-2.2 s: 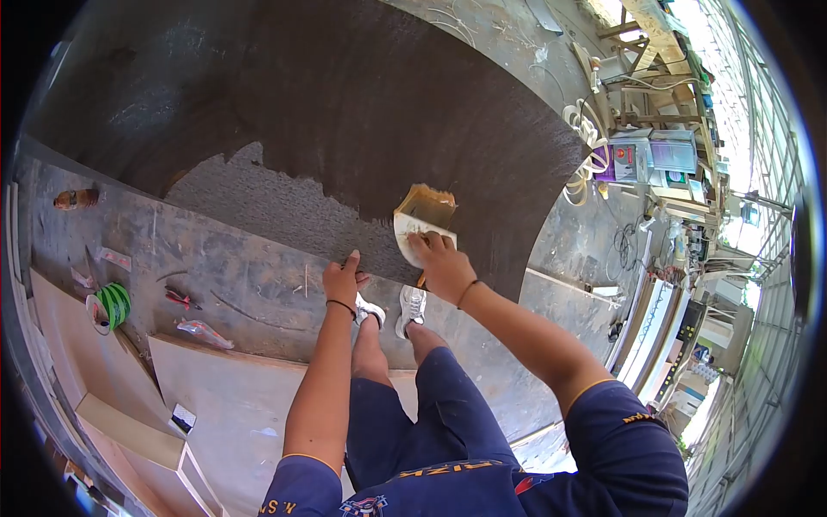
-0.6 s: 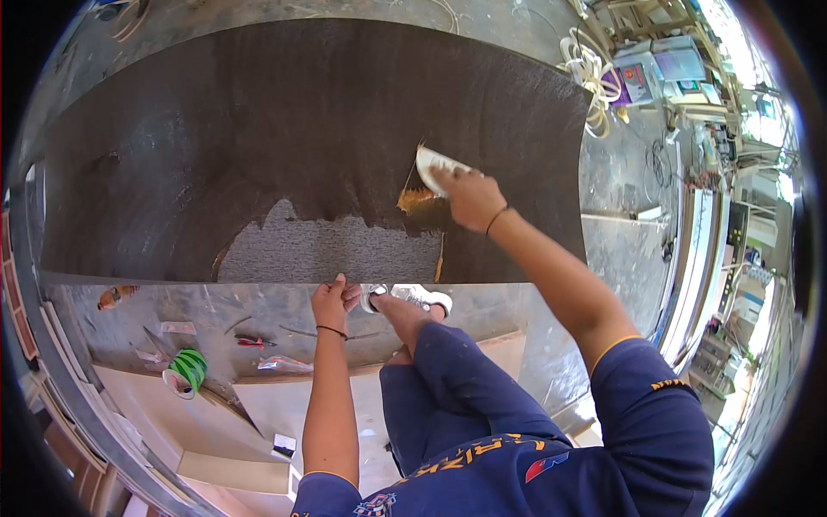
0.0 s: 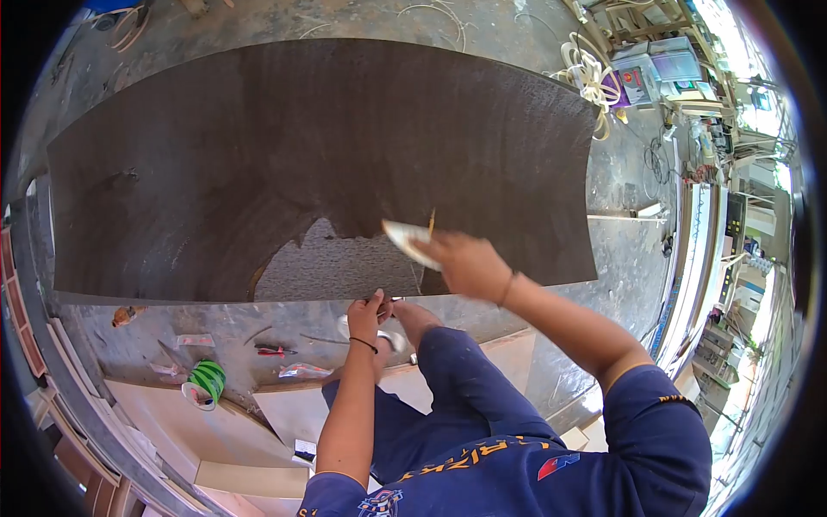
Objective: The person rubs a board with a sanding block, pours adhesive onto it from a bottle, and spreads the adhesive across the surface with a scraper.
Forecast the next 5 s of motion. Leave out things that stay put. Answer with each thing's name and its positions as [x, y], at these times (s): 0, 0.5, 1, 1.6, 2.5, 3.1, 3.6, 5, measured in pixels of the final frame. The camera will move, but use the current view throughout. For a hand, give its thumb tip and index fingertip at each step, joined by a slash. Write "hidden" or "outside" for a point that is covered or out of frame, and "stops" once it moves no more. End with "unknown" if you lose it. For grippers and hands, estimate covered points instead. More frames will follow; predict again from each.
white plastic scraper: [410, 242] [408, 188] [360, 326] [397, 185] [295, 223] [274, 239] [243, 333] [327, 234]
dark brown laminate sheet: [336, 168] [336, 168] [336, 168] [336, 168] [336, 168] [232, 197] [240, 193] [274, 181]
left hand: [377, 290]/[380, 299] [314, 290]/[313, 299] [317, 291]/[320, 298] [320, 290]/[324, 298] [226, 309]/[237, 306] [200, 300]/[208, 305] stops
right hand: [442, 267]/[417, 242] [431, 216]/[410, 188] [386, 338]/[362, 316] [400, 216]/[395, 184] [315, 252]/[299, 222] [294, 266]/[278, 236] [268, 345]/[249, 325] [348, 274]/[329, 246]

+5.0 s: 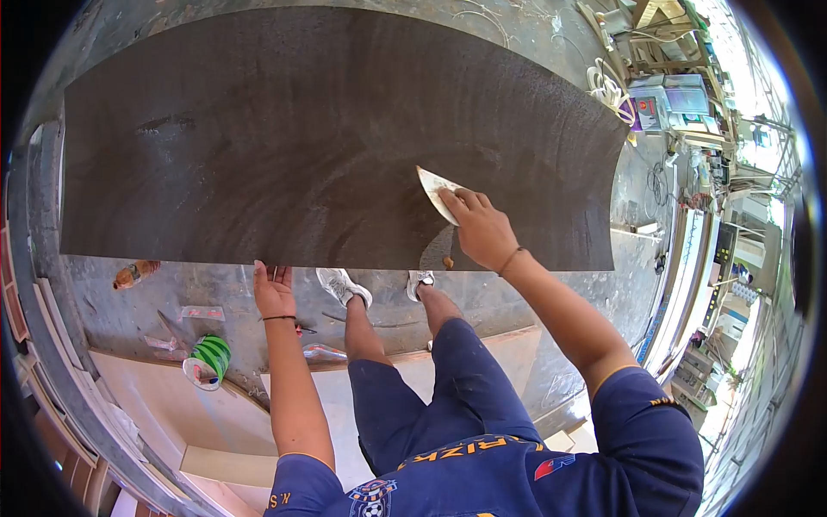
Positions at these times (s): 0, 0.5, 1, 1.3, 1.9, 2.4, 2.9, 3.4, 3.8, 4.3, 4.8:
white plastic scraper: [439, 194] [445, 207] [440, 236] [406, 299] [509, 178] [478, 214] [510, 172] [507, 213] [439, 254] [434, 305] [434, 232]
dark brown laminate sheet: [349, 145] [360, 142] [361, 141] [367, 143] [366, 142] [384, 146] [390, 146] [396, 147] [388, 144] [358, 146] [272, 158]
left hand: [256, 263]/[264, 258] [255, 265]/[264, 258] [257, 264]/[263, 259] [256, 264]/[264, 258] [255, 265]/[263, 259] [253, 266]/[260, 263] [255, 266]/[261, 263] [272, 265]/[276, 262] [274, 262]/[279, 260] [283, 268]/[287, 268] [330, 278]/[339, 277]
right hand: [455, 233]/[440, 206] [460, 238]/[449, 209] [455, 267]/[441, 237] [438, 314]/[413, 291] [498, 203]/[501, 182] [501, 235]/[473, 227] [506, 199]/[507, 180] [517, 237]/[504, 211] [453, 276]/[439, 249] [469, 326]/[441, 303] [448, 285]/[436, 229]

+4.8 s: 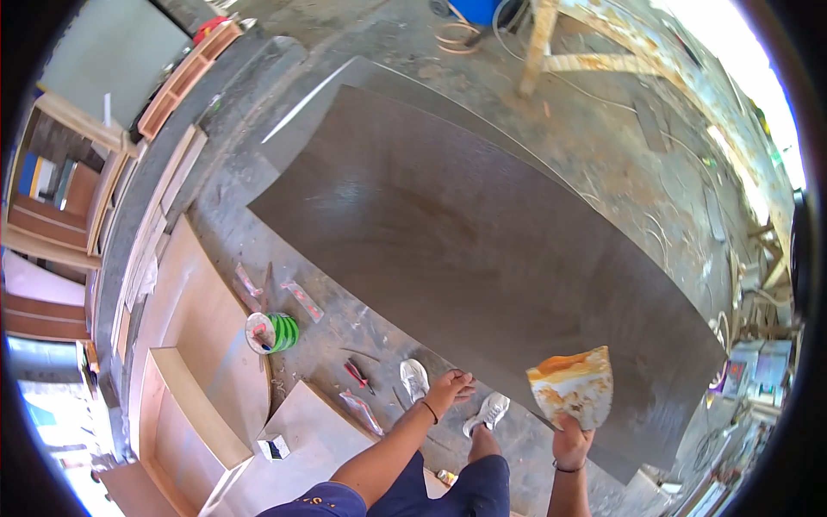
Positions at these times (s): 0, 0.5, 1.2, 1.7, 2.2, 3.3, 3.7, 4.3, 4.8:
white plastic scraper: [574, 386] [517, 275] [409, 118] [404, 83] [368, 87] [328, 137] [297, 146] [296, 162] [296, 162]
dark brown laminate sheet: [485, 265] [428, 222] [458, 191] [384, 130] [384, 130] [384, 130] [384, 130] [453, 175] [551, 266]
left hand: [464, 372]/[466, 376] [292, 248]/[293, 247] [352, 252]/[338, 245] [309, 128]/[315, 119] [266, 122]/[258, 120] [279, 168]/[285, 178] [278, 193]/[291, 203] [294, 188]/[313, 209] [319, 186]/[318, 211]
right hand: [559, 421]/[576, 386] [502, 309]/[513, 270] [382, 114]/[376, 79] [369, 93]/[390, 69] [340, 90]/[356, 75] [308, 132]/[314, 122] [289, 137]/[296, 133] [323, 210]/[322, 211] [480, 342]/[473, 327]

